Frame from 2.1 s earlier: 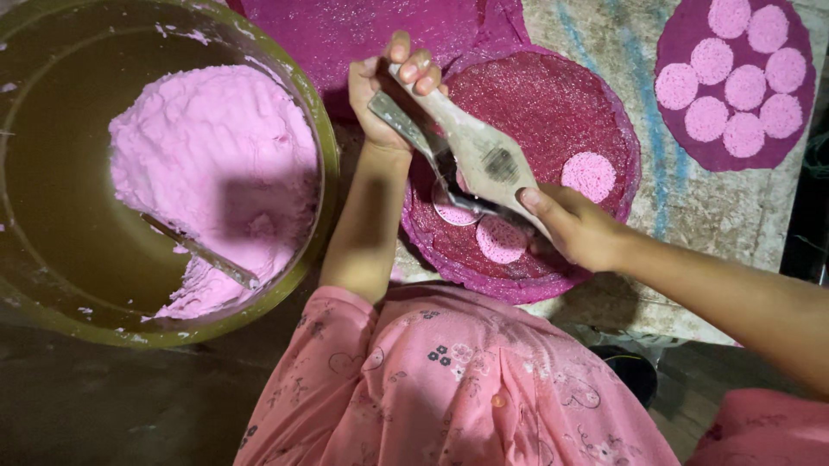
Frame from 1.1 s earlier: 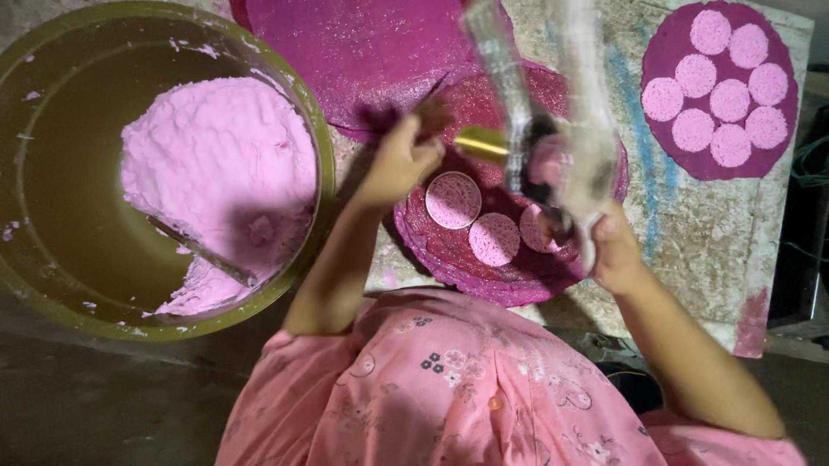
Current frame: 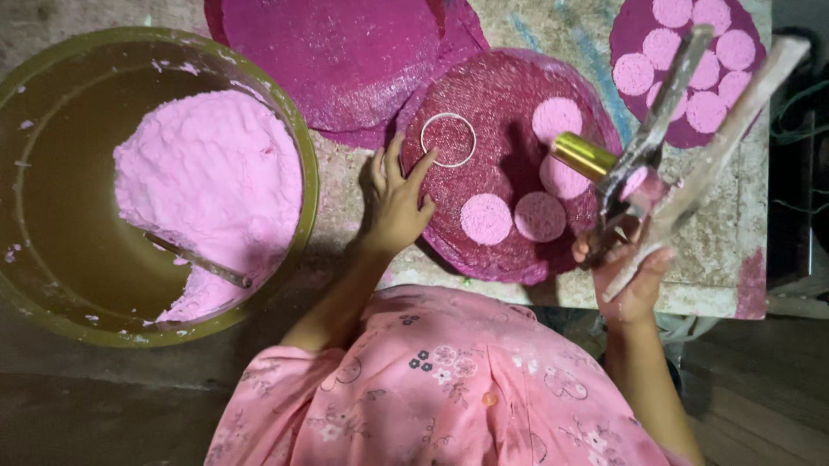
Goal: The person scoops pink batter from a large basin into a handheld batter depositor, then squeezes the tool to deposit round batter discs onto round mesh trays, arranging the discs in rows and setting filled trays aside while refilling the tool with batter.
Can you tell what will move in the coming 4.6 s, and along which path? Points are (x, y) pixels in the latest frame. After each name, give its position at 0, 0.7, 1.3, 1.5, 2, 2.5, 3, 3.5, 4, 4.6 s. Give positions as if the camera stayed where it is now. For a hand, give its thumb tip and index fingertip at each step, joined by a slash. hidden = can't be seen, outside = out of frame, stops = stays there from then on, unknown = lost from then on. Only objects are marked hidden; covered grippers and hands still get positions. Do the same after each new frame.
hand batter press with brass nozzle: (648, 184) (564, 181) (462, 158) (469, 166) (460, 144) (468, 138) (464, 134) (617, 165) (664, 212) (438, 348)
white ring mold: (448, 140) (448, 140) (448, 140) (448, 140) (448, 140) (448, 140) (448, 140) (453, 175) (511, 168) (511, 169)
left hand: (428, 200)/(434, 151) (462, 181)/(450, 139) (333, 79)/(368, 98) (355, 94)/(383, 112) (338, 60)/(370, 84) (355, 61)/(383, 81) (353, 73)/(383, 64) (446, 207)/(435, 125) (495, 197)/(517, 111) (421, 330)/(436, 320)
right hand: (679, 254)/(621, 233) (614, 236)/(558, 235) (510, 167)/(526, 207) (512, 173)/(530, 212) (497, 160)/(505, 178) (509, 146)/(523, 168) (510, 162)/(503, 171) (646, 226)/(593, 216) (671, 279)/(625, 257) (512, 357)/(495, 286)

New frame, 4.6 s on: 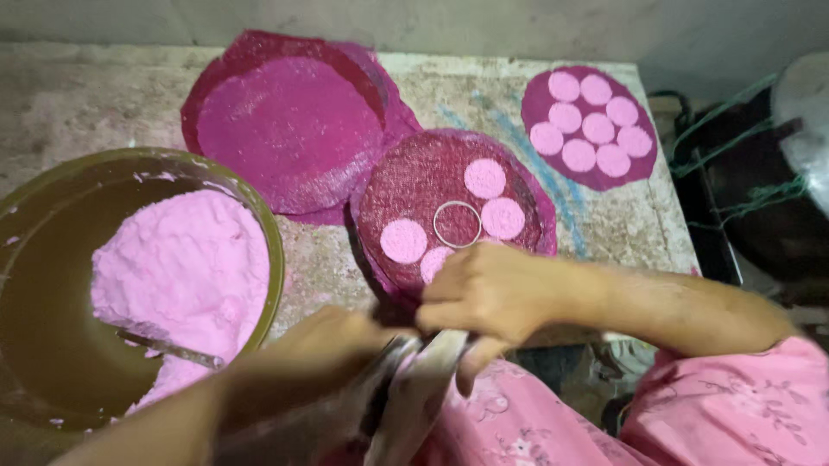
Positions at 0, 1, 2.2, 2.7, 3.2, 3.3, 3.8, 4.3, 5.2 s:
hand batter press with brass nozzle: (408, 395) (135, 339) (135, 333) (98, 331) (193, 293) (202, 300) (180, 301) (205, 281) (120, 283)
flat metal spatula: (168, 349) (168, 349) hidden (291, 314) (258, 277) (250, 268) (208, 285) (198, 277) (21, 297)
left hand: (391, 381)/(405, 370) (139, 388)/(162, 344) (167, 313)/(118, 309) (139, 311)/(100, 312) (233, 287)/(186, 262) (238, 289)/(204, 267) (195, 288)/(181, 268) (242, 286)/(219, 258) (152, 274)/(95, 265)
right hand: (477, 390)/(452, 326) (175, 214)/(138, 213) (317, 278)/(278, 269) (322, 307)/(289, 309) (250, 280)/(235, 270) (266, 287)/(243, 279) (230, 288)/(200, 278) (214, 287)/(196, 280) (214, 278)/(119, 258)

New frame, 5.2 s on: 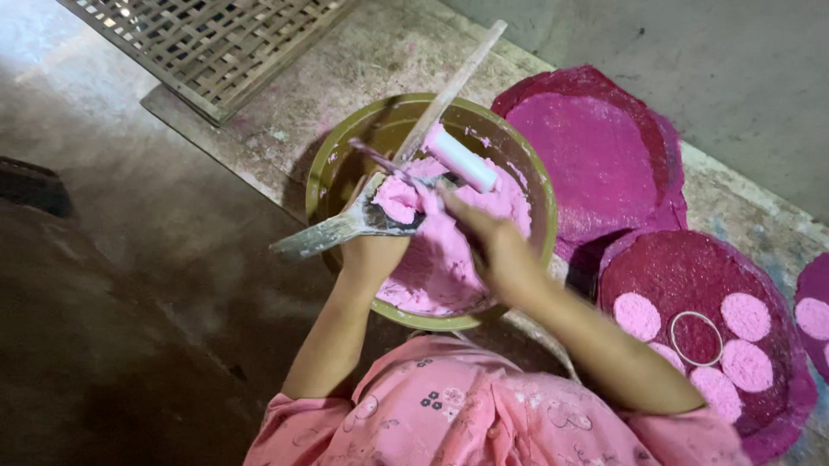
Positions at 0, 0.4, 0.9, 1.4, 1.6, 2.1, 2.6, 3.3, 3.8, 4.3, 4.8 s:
hand batter press with brass nozzle: (395, 194) (392, 179) (354, 154) (585, 329) (613, 394) (757, 381) (783, 395) (686, 339) (717, 335) (720, 345) (711, 329)
flat metal spatula: (408, 175) (432, 186) (413, 275) stops
left hand: (416, 202)/(393, 172) (408, 195)/(366, 144) (375, 184)/(382, 181) (582, 336)/(580, 325) (587, 392)/(592, 363) (700, 377)/(762, 338) (719, 273)/(757, 267) (632, 221)/(651, 236) (675, 222)/(689, 234) (669, 233)/(683, 243) (680, 215)/(704, 227)
right hand: (473, 239)/(440, 182) (479, 240)/(466, 212) (446, 251)/(434, 220) (720, 388)/(768, 295) (660, 464)/(711, 446) outside/(714, 418) outside/(757, 465) (732, 403)/(697, 448) (761, 393)/(732, 421) (757, 394)/(726, 435) (744, 375)/(703, 391)

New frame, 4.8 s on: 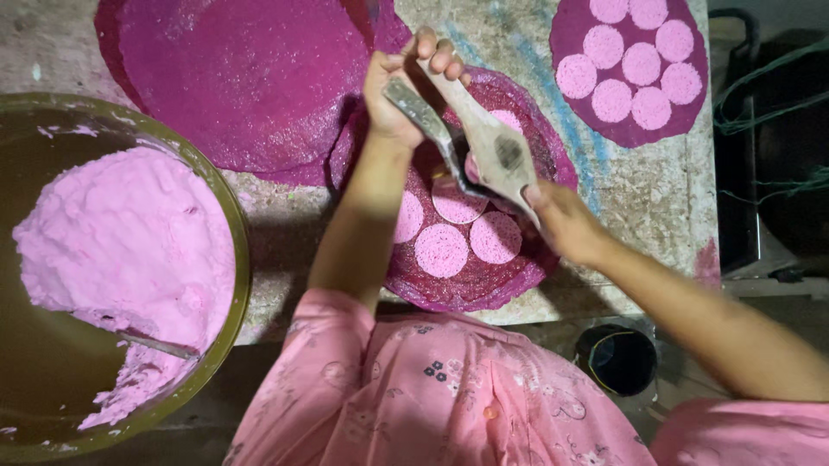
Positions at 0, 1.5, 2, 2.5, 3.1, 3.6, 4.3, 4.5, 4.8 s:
hand batter press with brass nozzle: (490, 155) (636, 240) (640, 235) (637, 233) (638, 238) (640, 236) (641, 233) (639, 225) (614, 212)
white ring mold: (460, 198) (468, 193) (464, 202) (471, 207) (476, 212) (481, 218) (464, 198) (395, 235) (395, 235)
round dark red mesh tray: (453, 189) (453, 189) (453, 189) (453, 189) (453, 189) (453, 189) (453, 189) (454, 190) (472, 195)
left hand: (401, 51)/(426, 52) (472, 199)/(465, 184) (454, 212)/(443, 151) (456, 212)/(445, 151) (461, 202)/(443, 143) (466, 196)/(458, 158) (440, 172)/(408, 95) (364, 125)/(332, 85) (377, 206)/(368, 167)
right hand: (530, 183)/(519, 206) (647, 309)/(594, 277) (648, 308)/(602, 255) (646, 306)/(599, 255) (647, 309)/(602, 251) (644, 306)/(606, 245) (647, 300)/(602, 255) (648, 296)/(600, 251) (634, 282)/(582, 240)

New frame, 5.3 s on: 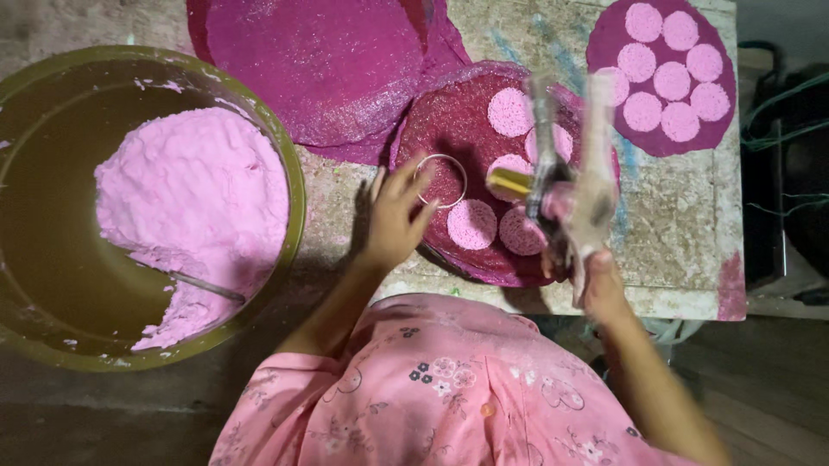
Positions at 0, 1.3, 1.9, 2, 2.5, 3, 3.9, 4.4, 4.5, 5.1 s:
hand batter press with brass nozzle: (567, 197) (447, 142) (452, 143) (460, 142) (515, 141) (611, 184) (427, 360) (253, 248) (201, 233) (135, 244)
white ring mold: (440, 181) (440, 181) (440, 181) (440, 181) (440, 181) (445, 159) (454, 122) stops
flat metal spatula: (197, 282) (197, 282) (197, 282) (197, 282) (197, 282) (197, 282) (197, 282) (204, 233) (206, 223) (213, 172)
left hand: (441, 198)/(435, 160) (342, 70)/(374, 92) (354, 72)/(383, 92) (358, 77)/(386, 95) (440, 195)/(428, 130) (442, 198)/(429, 114) (413, 347)/(428, 322) (250, 294)/(275, 280) (241, 269)/(261, 262) (172, 237)/(140, 232)
right hand: (603, 259)/(547, 230) (486, 164)/(492, 152) (496, 154)/(500, 159) (500, 159)/(507, 165) (564, 196)/(529, 191) (633, 241)/(590, 233) (484, 353)/(492, 305) (323, 119)/(298, 111) (260, 120)/(215, 93) (232, 207)/(242, 205)

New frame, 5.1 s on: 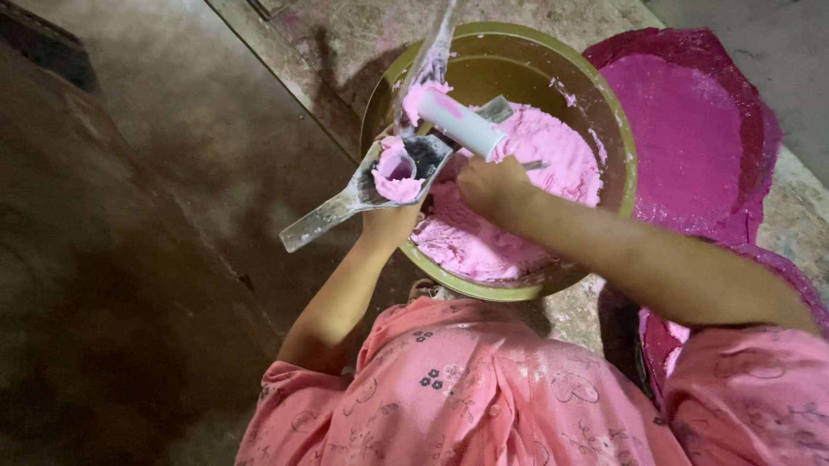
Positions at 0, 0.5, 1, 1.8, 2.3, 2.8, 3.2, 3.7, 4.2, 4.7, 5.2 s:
hand batter press with brass nozzle: (404, 162) (406, 162) (425, 148) (440, 140) (449, 126) (467, 185) (462, 174) (424, 138) (396, 98) (572, 289) (639, 339)
flat metal spatula: (518, 167) (529, 175) (545, 187) (501, 131) (506, 172) (588, 199) (602, 193) (504, 151) (474, 212) (489, 221) (509, 234)
left hand: (429, 178)/(415, 157) (431, 180)/(424, 163) (444, 162)/(424, 105) (454, 149)/(439, 106) (455, 143)/(446, 85) (485, 204)/(489, 146) (460, 192)/(468, 135) (441, 153)/(430, 108) (416, 145)/(412, 130) (555, 314)/(556, 281) (612, 356)/(621, 337)
right hand: (465, 188)/(468, 191) (490, 228)/(495, 229) (582, 201)/(581, 221) (532, 195)/(521, 150) (515, 195)/(514, 168) (514, 206)/(525, 198) (550, 211)/(550, 200) (529, 188)/(525, 149) (493, 201)/(485, 163) (690, 373)/(728, 304) (711, 463)/(725, 346)

